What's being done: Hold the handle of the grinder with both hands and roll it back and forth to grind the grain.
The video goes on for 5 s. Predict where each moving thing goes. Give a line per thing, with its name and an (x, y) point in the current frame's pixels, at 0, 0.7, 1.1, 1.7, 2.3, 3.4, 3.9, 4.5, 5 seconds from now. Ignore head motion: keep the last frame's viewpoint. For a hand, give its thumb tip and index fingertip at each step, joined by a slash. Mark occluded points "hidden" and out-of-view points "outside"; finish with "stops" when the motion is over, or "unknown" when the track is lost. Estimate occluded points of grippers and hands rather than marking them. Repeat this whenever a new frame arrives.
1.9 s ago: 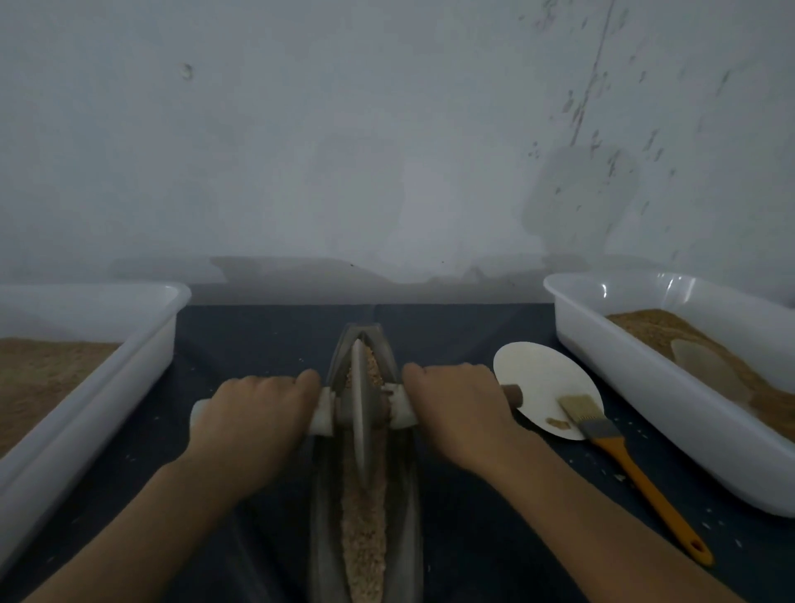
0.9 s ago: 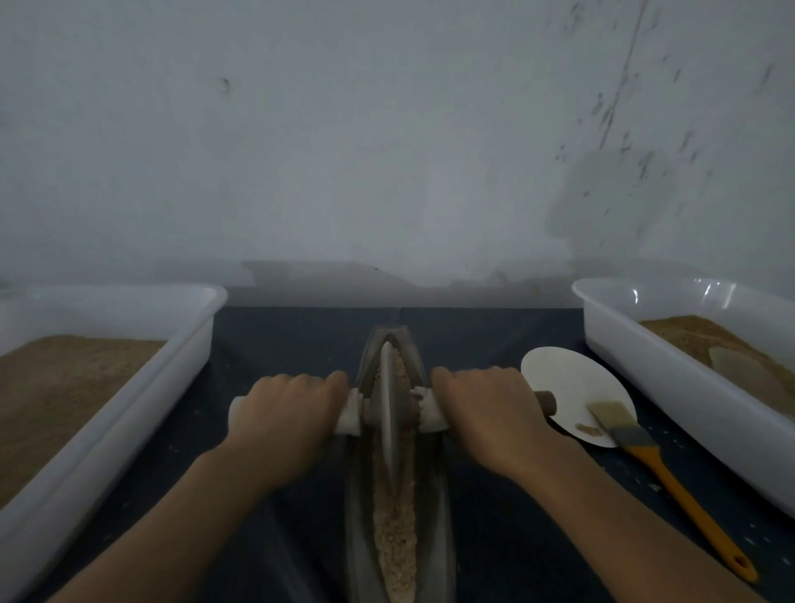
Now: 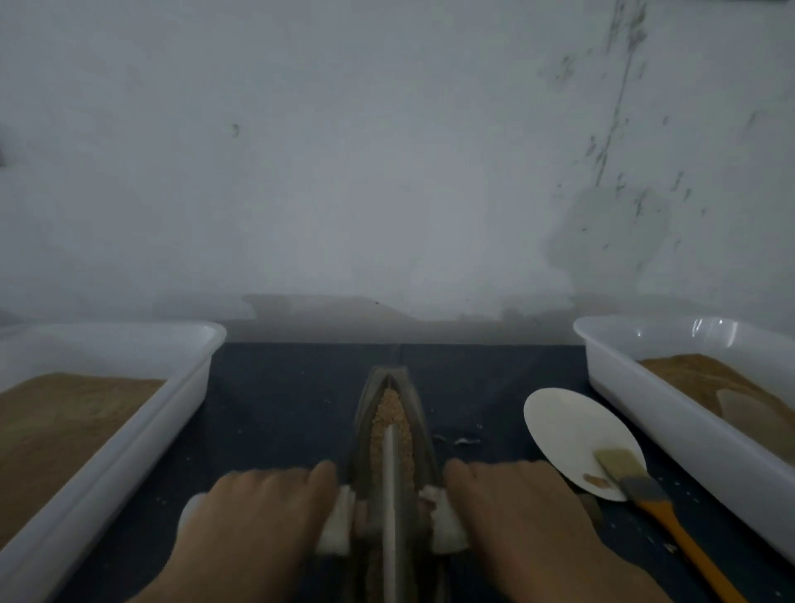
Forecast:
metal grinding wheel with handle: (393, 518) (407, 516) (381, 451) (393, 464) (397, 518) (390, 448) (386, 510) (392, 524) (389, 447)
left hand: (332, 531)/(324, 494) (331, 519)/(329, 487) (330, 468)/(324, 449) (335, 476)/(333, 449) (333, 532)/(327, 491) (332, 457)/(327, 436) (318, 528)/(307, 496) (323, 531)/(319, 500) (339, 459)/(332, 441)
right hand: (455, 499)/(447, 476) (463, 520)/(457, 495) (448, 436)/(438, 419) (452, 461)/(447, 445) (462, 520)/(458, 497) (446, 448)/(445, 433) (456, 500)/(443, 469) (456, 525)/(449, 493) (436, 442)/(435, 422)

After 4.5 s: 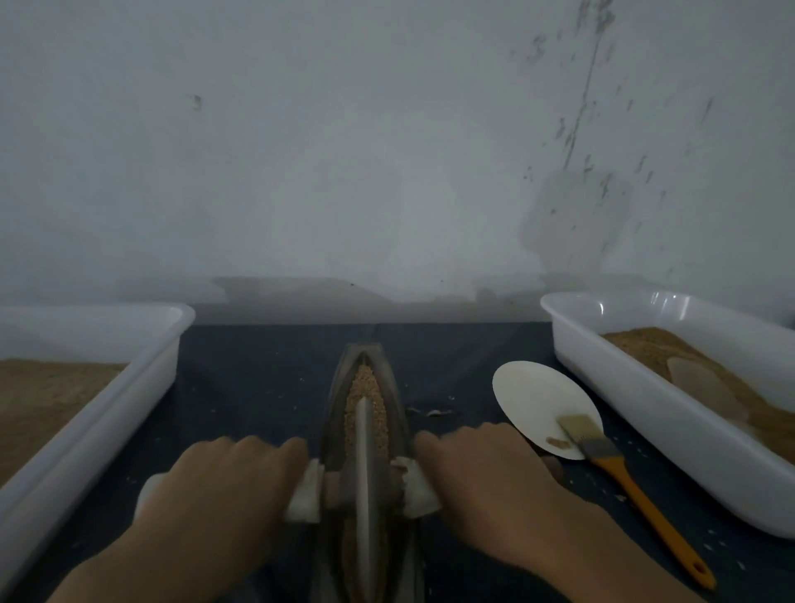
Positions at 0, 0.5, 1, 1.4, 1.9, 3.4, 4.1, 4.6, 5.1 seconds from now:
metal grinding wheel with handle: (365, 489) (363, 419) (364, 460) (360, 439) (365, 444) (371, 449) (368, 463) (365, 482) (366, 422)
left hand: (298, 499)/(292, 469) (313, 432)/(305, 414) (302, 459)/(306, 446) (312, 454)/(304, 430) (314, 458)/(309, 435) (319, 463)/(319, 434) (315, 476)/(308, 449) (309, 506)/(304, 474) (317, 436)/(311, 419)
right hand: (426, 487)/(420, 457) (408, 412)/(407, 394) (419, 450)/(411, 425) (414, 435)/(409, 414) (417, 447)/(413, 428) (412, 445)/(410, 426) (414, 457)/(410, 433) (424, 461)/(413, 440) (413, 417)/(407, 401)

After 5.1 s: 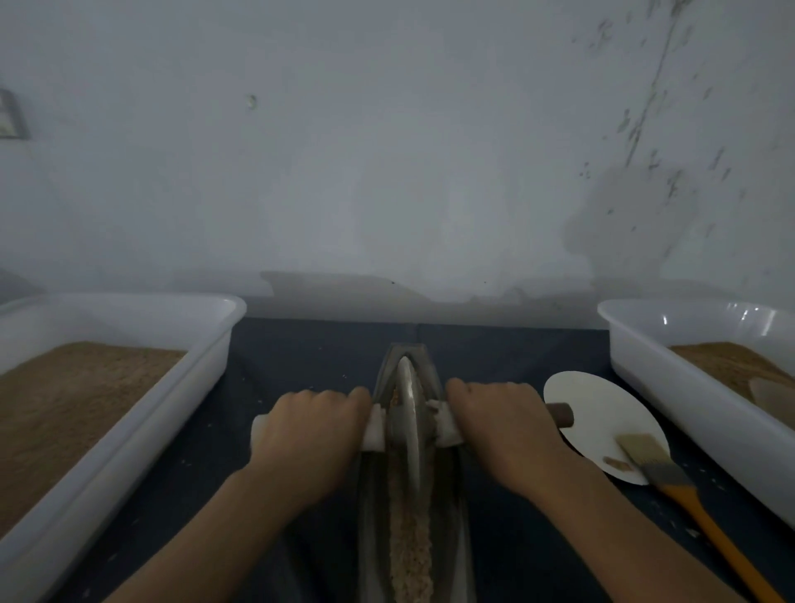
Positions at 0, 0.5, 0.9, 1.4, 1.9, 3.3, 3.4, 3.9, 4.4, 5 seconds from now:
metal grinding wheel with handle: (411, 425) (419, 473) (411, 446) (423, 452) (426, 496) (413, 425) (413, 449) (412, 442) (425, 499) (415, 441)
left hand: (361, 436)/(358, 419) (354, 482)/(351, 457) (351, 449)/(350, 431) (343, 448)/(347, 436) (328, 494)/(335, 479) (347, 420)/(353, 411) (345, 447)/(348, 435) (339, 457)/(330, 442) (321, 514)/(320, 487) (347, 448)/(338, 440)
right hand: (460, 424)/(454, 407) (473, 486)/(467, 454) (461, 448)/(460, 427) (469, 460)/(476, 440) (484, 512)/(492, 488) (471, 425)/(472, 414) (475, 455)/(475, 439) (476, 450)/(486, 429) (529, 546)/(530, 506) (511, 459)/(511, 435)

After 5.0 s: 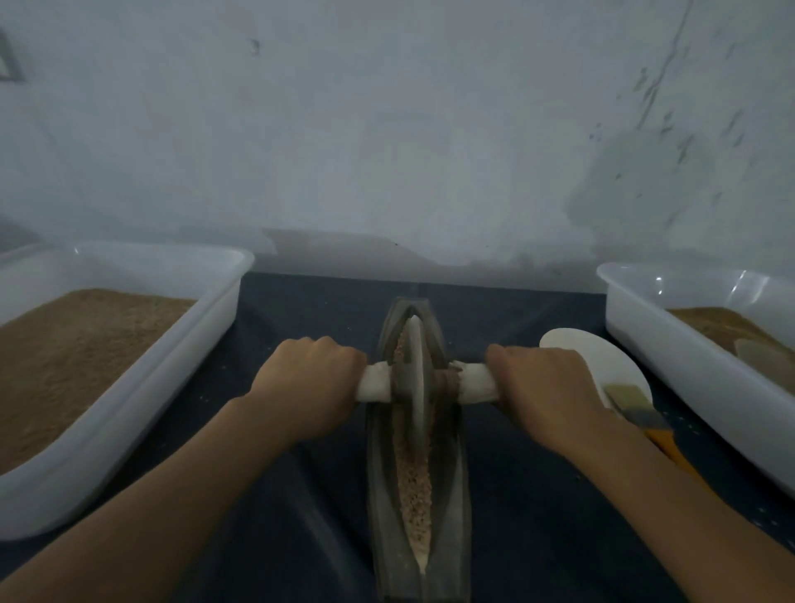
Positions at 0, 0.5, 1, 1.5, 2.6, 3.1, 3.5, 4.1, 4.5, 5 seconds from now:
metal grinding wheel with handle: (417, 383) (420, 377) (424, 420) (411, 360) (428, 431) (417, 362) (434, 430) (425, 416) (417, 373) (430, 431)
left hand: (353, 388)/(346, 380) (357, 377)/(353, 367) (351, 422)/(347, 405) (359, 364)/(352, 357) (338, 435)/(345, 411) (353, 362)/(351, 354) (320, 437)/(337, 415) (338, 410)/(341, 399) (345, 378)/(342, 370) (330, 429)/(336, 414)
right hand: (505, 402)/(507, 380) (475, 406)/(492, 379) (509, 476)/(504, 425) (476, 361)/(481, 354) (515, 483)/(513, 442) (466, 363)/(475, 353) (508, 476)/(517, 447) (493, 440)/(501, 418) (481, 379)/(487, 366) (508, 468)/(510, 432)

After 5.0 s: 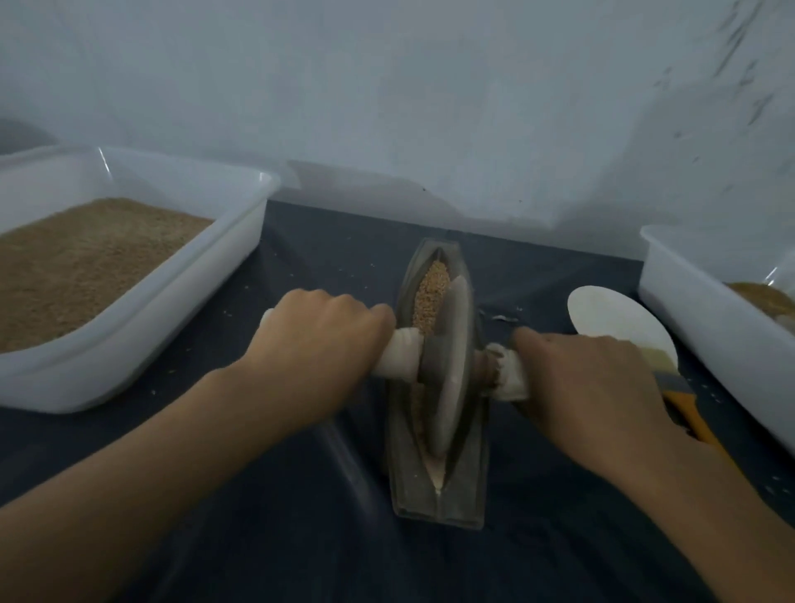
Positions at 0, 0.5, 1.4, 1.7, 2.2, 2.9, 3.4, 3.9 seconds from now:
metal grinding wheel with handle: (452, 363) (449, 293) (437, 318) (439, 360) (431, 322) (438, 301) (437, 327) (447, 368)
left hand: (352, 352)/(361, 334) (378, 283)/(382, 277) (379, 320)/(378, 302) (372, 355)/(372, 332) (374, 322)/(373, 307) (384, 296)/(381, 283) (375, 323)/(376, 307) (369, 362)/(369, 340)
right hand: (524, 409)/(536, 372) (495, 310)/(506, 300) (490, 326)/(492, 312) (503, 373)/(508, 358) (486, 328)/(488, 310) (484, 308)/(493, 296) (492, 335)/(495, 321) (518, 423)/(523, 380)

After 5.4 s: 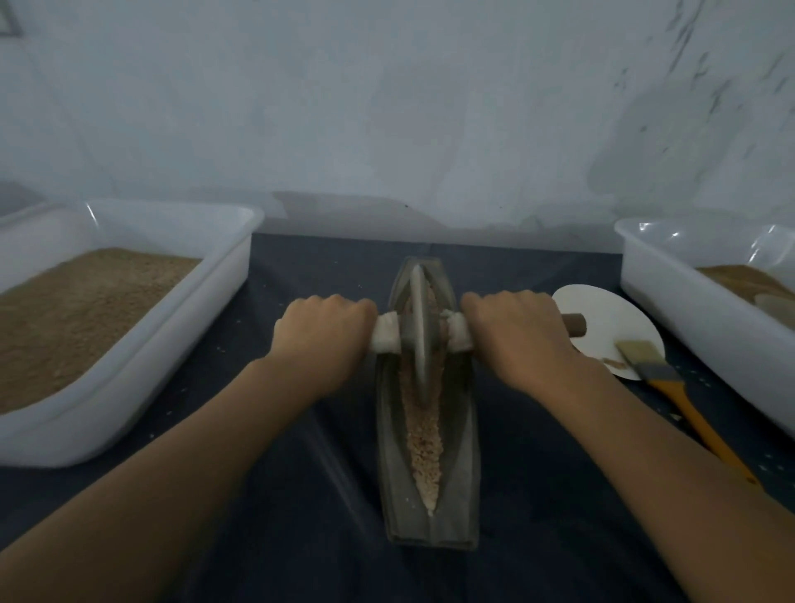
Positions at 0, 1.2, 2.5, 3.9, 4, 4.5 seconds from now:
metal grinding wheel with handle: (421, 332) (429, 360) (433, 360) (427, 313) (428, 329) (424, 323)
left hand: (362, 334)/(356, 325) (333, 379)/(343, 358) (356, 360)/(357, 345) (369, 316)/(362, 303) (367, 331)/(362, 320) (367, 327)/(360, 313)
right hand: (471, 327)/(473, 315) (492, 371)/(496, 353) (480, 373)/(488, 352) (472, 322)/(482, 307) (474, 342)/(485, 326) (503, 355)/(504, 327)

